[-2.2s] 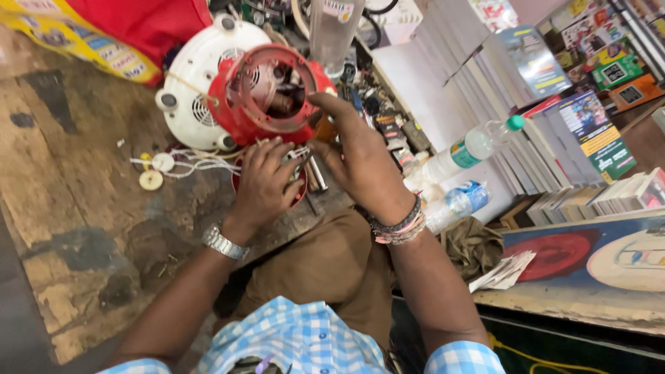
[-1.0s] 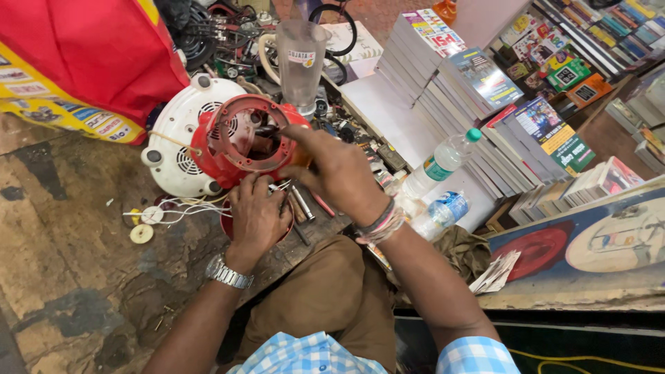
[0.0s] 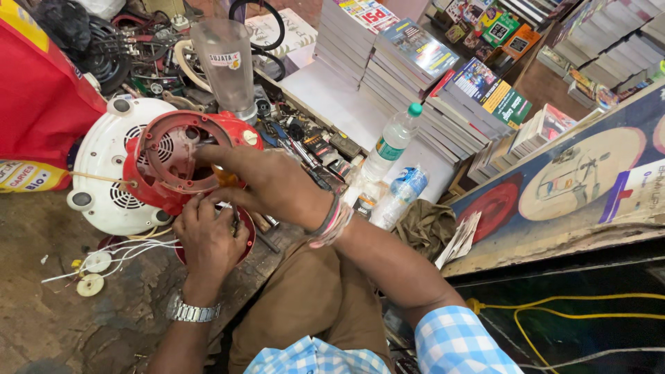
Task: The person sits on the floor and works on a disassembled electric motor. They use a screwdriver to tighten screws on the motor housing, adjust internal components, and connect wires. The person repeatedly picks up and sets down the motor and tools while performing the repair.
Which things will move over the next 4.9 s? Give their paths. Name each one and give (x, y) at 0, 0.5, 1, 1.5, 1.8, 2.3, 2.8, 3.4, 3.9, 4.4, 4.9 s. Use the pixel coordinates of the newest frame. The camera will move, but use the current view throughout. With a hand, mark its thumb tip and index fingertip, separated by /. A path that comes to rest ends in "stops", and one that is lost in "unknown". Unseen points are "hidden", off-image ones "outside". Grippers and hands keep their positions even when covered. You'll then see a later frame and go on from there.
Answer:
left hand: (242, 225)/(230, 206) (240, 225)/(229, 210) (238, 225)/(229, 209) (240, 223)/(230, 207) (242, 220)/(230, 205) (243, 219)/(229, 203) (241, 234)/(217, 208) (239, 224)/(214, 200) (245, 228)/(236, 209) (248, 226)/(242, 217) (240, 218)/(239, 196)
right hand: (213, 202)/(196, 151) (217, 196)/(201, 154) (211, 202)/(186, 160) (227, 193)/(213, 155) (222, 191)/(207, 148) (214, 159)/(204, 177) (183, 159)/(182, 181) (214, 166)/(207, 177) (221, 194)/(229, 206) (247, 165)/(243, 184) (228, 162)/(232, 185)

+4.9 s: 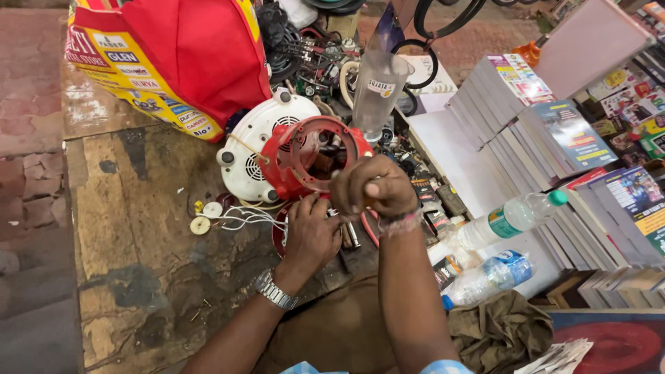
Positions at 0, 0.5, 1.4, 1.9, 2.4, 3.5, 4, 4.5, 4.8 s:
orange-handled screwdriver: hidden hidden hidden hidden (357, 175) (432, 228) (381, 221) stops
left hand: (337, 231)/(345, 211) (337, 236)/(339, 223) (339, 229)/(337, 221) (343, 241)/(340, 228) (340, 229)/(338, 218) (295, 261)/(291, 245) (310, 254)/(308, 236) (327, 238)/(324, 234) (304, 252)/(301, 223)
right hand: (375, 186)/(361, 204) (384, 190)/(375, 205) (367, 184)/(357, 203) (384, 199)/(368, 211) (374, 149)/(367, 159) (424, 229)/(433, 220) (360, 242)/(361, 230) (337, 264)/(336, 255) (336, 239)/(344, 218)

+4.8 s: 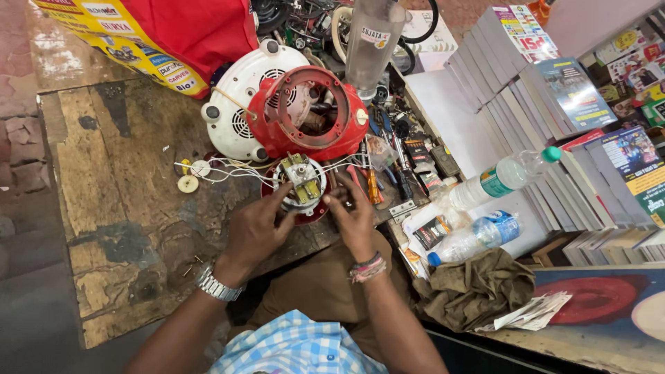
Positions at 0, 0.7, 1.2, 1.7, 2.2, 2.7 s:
white motor lead wires: (235, 170) (235, 170) (235, 170) (236, 181) (251, 214) (241, 197)
left hand: (294, 211)/(291, 181) (298, 209)/(302, 177) (254, 198)/(249, 189) (263, 192)/(261, 190) (237, 240)/(239, 231) (244, 172)/(239, 159)
right hand: (327, 199)/(336, 179) (347, 199)/(347, 196) (386, 214)/(388, 210) (270, 209)/(269, 181) (277, 212)/(270, 186) (291, 237)/(287, 229)

